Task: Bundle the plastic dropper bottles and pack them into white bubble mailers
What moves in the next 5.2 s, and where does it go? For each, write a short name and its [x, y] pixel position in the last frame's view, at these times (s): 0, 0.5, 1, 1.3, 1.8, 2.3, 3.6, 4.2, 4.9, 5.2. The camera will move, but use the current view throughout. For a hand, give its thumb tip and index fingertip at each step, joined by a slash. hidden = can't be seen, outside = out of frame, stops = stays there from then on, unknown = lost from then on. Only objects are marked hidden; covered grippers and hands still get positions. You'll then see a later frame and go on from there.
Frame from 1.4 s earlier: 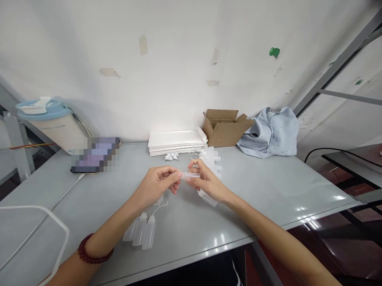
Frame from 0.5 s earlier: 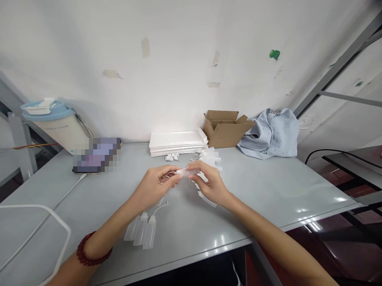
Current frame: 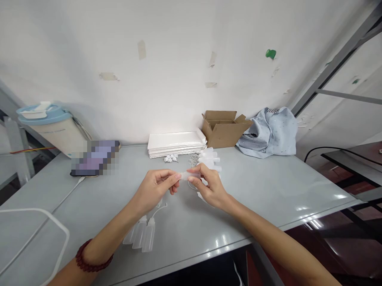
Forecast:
translucent plastic dropper bottle: [189, 176] [188, 175] [184, 175] [195, 165] [206, 167] [206, 165] hidden hidden hidden hidden
translucent plastic dropper bottle: [149, 236] [149, 236] [149, 236] [149, 236] [149, 236] [149, 236] [162, 228] [183, 186] [181, 188] [181, 190]
small white nozzle cap: hidden hidden hidden hidden hidden [161, 163] [161, 164] [169, 171] [178, 178] [178, 178]
left hand: [182, 174]/[178, 188] [184, 177]/[186, 177] [179, 170]/[181, 174] [160, 161]/[163, 162] [163, 165]/[172, 161] [161, 166]/[166, 162] [166, 165]/[160, 164] [171, 169]/[168, 167] [180, 177]/[179, 174] [178, 178]/[177, 168]
right hand: [188, 177]/[187, 175] [189, 167]/[196, 177] [187, 169]/[191, 178] [191, 167]/[193, 166] [206, 165]/[210, 164] [210, 169]/[211, 169] [159, 249]/[158, 232] [183, 184]/[179, 188] [184, 193]/[186, 206] [183, 195]/[189, 200]

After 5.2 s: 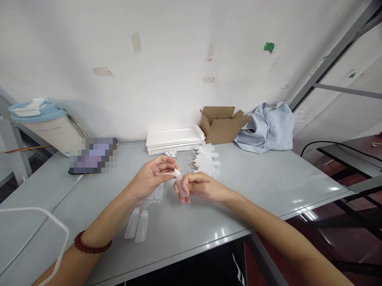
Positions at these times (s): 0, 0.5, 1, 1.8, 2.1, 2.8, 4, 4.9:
translucent plastic dropper bottle: [181, 185] [184, 182] [187, 178] [188, 180] stops
left hand: [177, 173]/[176, 164] [179, 170]/[179, 172] [180, 173]/[182, 171] [181, 180]/[183, 179] [181, 180]/[186, 177] [182, 171]/[178, 185] [185, 179]/[188, 180] [183, 178]/[186, 176]
right hand: [183, 190]/[189, 195] [186, 186]/[192, 188] [186, 173]/[191, 177] [186, 174]/[192, 173] [187, 173]/[192, 173] [187, 170]/[193, 171] [187, 174]/[193, 174] [188, 170]/[193, 171]

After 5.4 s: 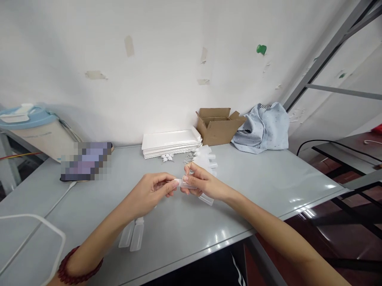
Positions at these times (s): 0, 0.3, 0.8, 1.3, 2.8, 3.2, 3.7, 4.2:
translucent plastic dropper bottle: [186, 184] [184, 184] [184, 181] [182, 177] [203, 167] hidden hidden hidden
small white nozzle cap: hidden hidden hidden hidden hidden hidden [163, 161] [145, 166]
left hand: [180, 182]/[180, 191] [178, 178]/[180, 190] [179, 182]/[183, 181] [178, 176]/[173, 194] [157, 165]/[157, 166] [166, 161]/[165, 160] [166, 161]/[163, 165] [149, 166]/[146, 167]
right hand: [182, 177]/[189, 176] [182, 178]/[188, 177] [181, 176]/[189, 173] [182, 181]/[178, 174] [203, 170]/[200, 171] [204, 170]/[201, 172] [204, 167]/[201, 168] [161, 201]/[155, 196]

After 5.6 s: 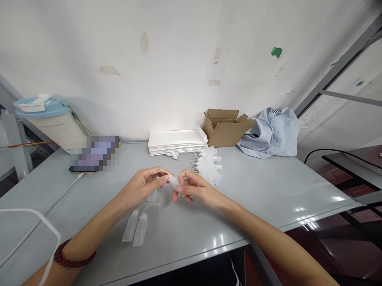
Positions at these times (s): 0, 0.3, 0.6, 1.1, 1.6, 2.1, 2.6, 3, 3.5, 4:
translucent plastic dropper bottle: [175, 184] [179, 187] [182, 187] [183, 187] [184, 187] [181, 188] [182, 185] [184, 181] stops
small white nozzle cap: [170, 178] [173, 183] [174, 183] [174, 183] [176, 185] [175, 187] [174, 184] stops
left hand: [170, 176]/[175, 179] [174, 180]/[172, 190] [175, 181]/[175, 188] [175, 179]/[170, 195] [177, 183]/[176, 192] [177, 185]/[168, 200] [176, 187]/[175, 193] [176, 182]/[172, 198] [177, 187]/[177, 195] [178, 186]/[174, 201]
right hand: [177, 190]/[184, 186] [180, 189]/[185, 186] [182, 186]/[187, 183] [182, 185]/[187, 182] [183, 187]/[188, 182] [182, 189]/[187, 184] [182, 185]/[189, 179] [180, 182]/[184, 179] [182, 174]/[183, 183] [182, 172]/[185, 181]

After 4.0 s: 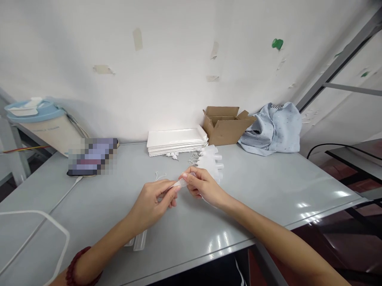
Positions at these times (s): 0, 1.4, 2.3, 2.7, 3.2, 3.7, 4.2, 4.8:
translucent plastic dropper bottle: [182, 182] [212, 148] hidden hidden hidden hidden hidden hidden
translucent plastic dropper bottle: [140, 239] [140, 239] [140, 239] [140, 239] [154, 227] [186, 187] [181, 183] [185, 185]
small white nozzle cap: hidden hidden hidden [174, 163] [170, 169] [167, 168] [175, 174] [178, 176]
left hand: [178, 188]/[175, 203] [169, 173]/[170, 174] [172, 163]/[176, 166] [175, 166]/[175, 167] [174, 169]/[171, 168] [165, 163]/[162, 161] [175, 169]/[173, 168] [177, 173]/[174, 169]
right hand: [182, 173]/[185, 182] [209, 149]/[210, 147] [206, 159]/[201, 162] [152, 252]/[148, 239] [146, 261]/[153, 237] [182, 190]/[183, 189] [182, 189]/[188, 186] [183, 181]/[190, 182]

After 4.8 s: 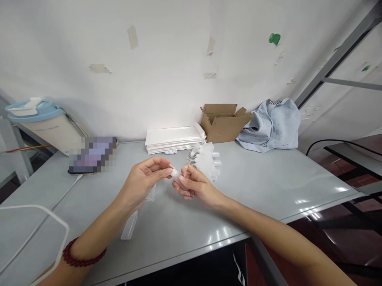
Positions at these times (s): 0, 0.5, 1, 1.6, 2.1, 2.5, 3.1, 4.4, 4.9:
translucent plastic dropper bottle: [180, 181] [181, 179] [180, 177] [180, 172] [183, 175] [182, 173] [183, 173] [193, 191] [193, 193]
left hand: [173, 169]/[171, 166] [175, 170]/[173, 162] [176, 176]/[169, 177] [172, 166]/[170, 173] [175, 173]/[174, 179] [176, 169]/[169, 188] [179, 173]/[175, 189] [170, 154]/[174, 153] [174, 157]/[175, 156]
right hand: [178, 177]/[187, 178] [179, 173]/[188, 176] [178, 179]/[186, 181] [176, 177]/[181, 170] [183, 164]/[192, 178] [181, 170]/[180, 173] [184, 165]/[187, 177] [189, 198]/[197, 193] [178, 196]/[187, 193]

